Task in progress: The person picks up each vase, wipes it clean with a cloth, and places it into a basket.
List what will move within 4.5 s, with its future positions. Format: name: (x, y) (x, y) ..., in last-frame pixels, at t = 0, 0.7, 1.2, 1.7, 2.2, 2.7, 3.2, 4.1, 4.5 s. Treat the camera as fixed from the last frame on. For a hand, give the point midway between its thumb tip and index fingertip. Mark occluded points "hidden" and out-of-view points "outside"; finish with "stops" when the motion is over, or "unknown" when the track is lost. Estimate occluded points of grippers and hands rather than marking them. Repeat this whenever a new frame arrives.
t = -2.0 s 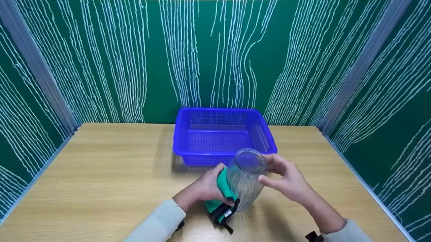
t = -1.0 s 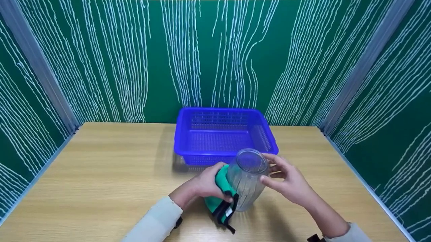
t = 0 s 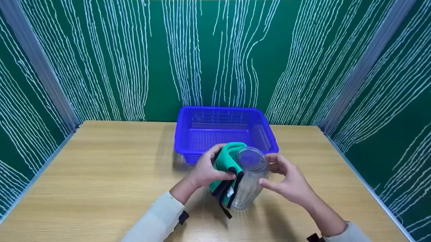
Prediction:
green cloth with black trim: (227, 175) (230, 177) (227, 181) (226, 183) (224, 188) (224, 194) (223, 197) (222, 200) (221, 196)
left hand: (242, 159) (247, 161) (244, 166) (244, 169) (242, 175) (242, 179) (242, 183) (239, 189) (235, 181)

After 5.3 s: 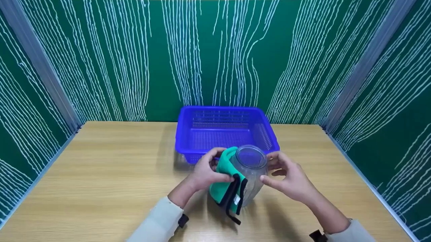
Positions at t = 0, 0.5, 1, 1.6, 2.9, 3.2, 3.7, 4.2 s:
green cloth with black trim: (227, 182) (231, 179) (231, 177) (231, 180) (226, 198) (226, 200) (225, 200) (226, 195)
left hand: (240, 163) (246, 159) (248, 157) (246, 162) (241, 183) (241, 186) (240, 187) (239, 179)

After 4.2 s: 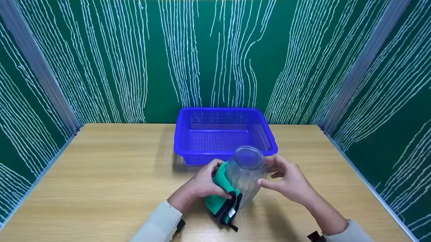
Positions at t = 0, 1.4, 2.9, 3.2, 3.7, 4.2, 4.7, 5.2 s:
green cloth with black trim: (224, 196) (229, 177) (225, 190) (225, 193) (224, 198) (223, 200) stops
left hand: (237, 180) (246, 160) (241, 176) (241, 179) (241, 184) (240, 187) (239, 191) (238, 187)

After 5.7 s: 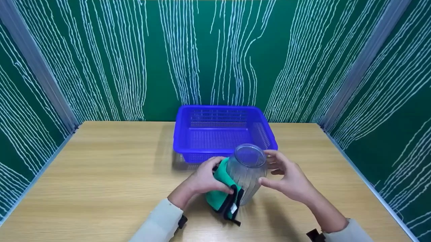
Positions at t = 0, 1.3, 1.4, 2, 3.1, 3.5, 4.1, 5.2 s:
green cloth with black trim: (224, 191) (229, 179) (228, 180) (227, 190) (223, 200) (222, 201) (224, 195) (231, 178)
left hand: (240, 174) (245, 161) (244, 163) (241, 177) (240, 187) (240, 188) (240, 179) (247, 158)

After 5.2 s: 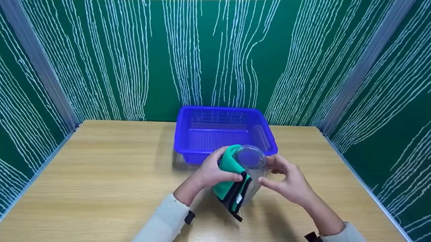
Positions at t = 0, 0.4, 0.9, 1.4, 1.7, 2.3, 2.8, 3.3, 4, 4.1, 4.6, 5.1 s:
green cloth with black trim: (231, 179) (231, 181) (229, 188) (226, 193) (225, 196) (224, 199) (223, 200) (225, 186) (229, 176) (229, 176) (230, 177) (228, 183)
left hand: (247, 160) (246, 163) (243, 173) (242, 179) (241, 183) (240, 185) (240, 185) (241, 169) (246, 156) (246, 155) (247, 158) (243, 166)

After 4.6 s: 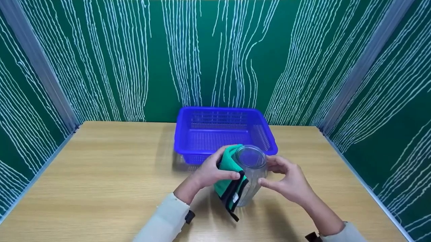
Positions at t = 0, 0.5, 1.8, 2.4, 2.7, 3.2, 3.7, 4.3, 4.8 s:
green cloth with black trim: (230, 178) (228, 184) (222, 197) (221, 197) (222, 194) (225, 184) (229, 173) (229, 176) (229, 178)
left hand: (247, 158) (243, 167) (241, 184) (240, 184) (240, 180) (240, 167) (245, 156) (244, 159) (245, 164)

